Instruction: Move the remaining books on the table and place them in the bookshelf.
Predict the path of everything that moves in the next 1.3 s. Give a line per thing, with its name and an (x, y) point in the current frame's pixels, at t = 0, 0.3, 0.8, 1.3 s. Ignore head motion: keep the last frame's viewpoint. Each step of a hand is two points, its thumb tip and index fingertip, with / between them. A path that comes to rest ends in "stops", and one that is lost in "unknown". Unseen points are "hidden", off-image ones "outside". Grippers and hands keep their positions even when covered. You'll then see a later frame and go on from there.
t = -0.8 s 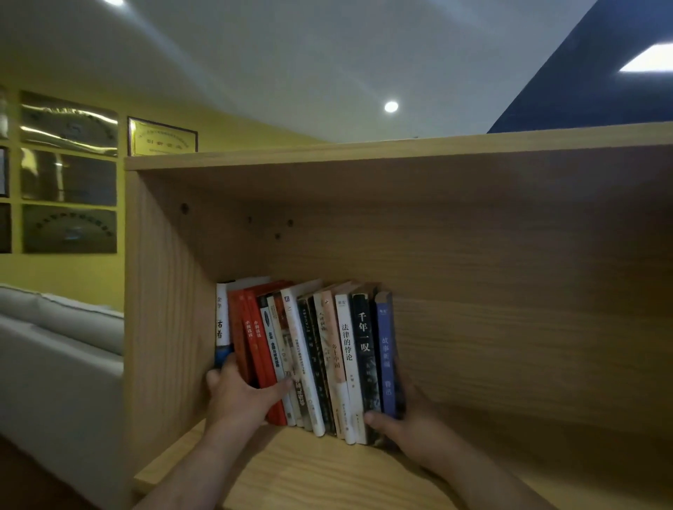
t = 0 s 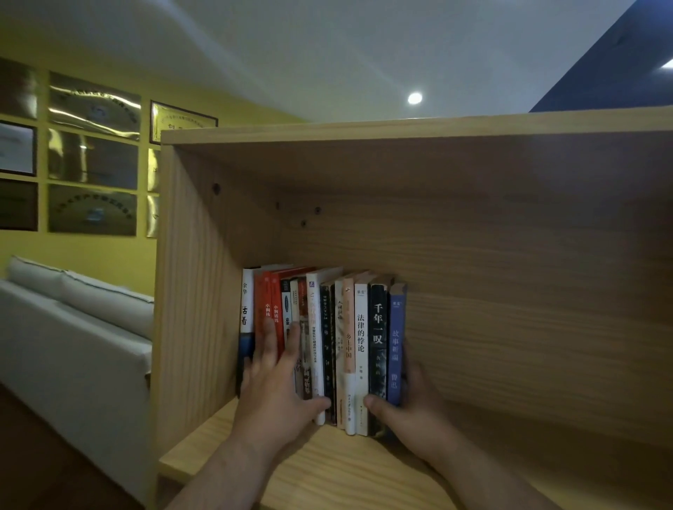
left hand: (335, 392)/(288, 314) (327, 390)/(288, 316) (323, 379)/(288, 314) (321, 380)/(287, 316)

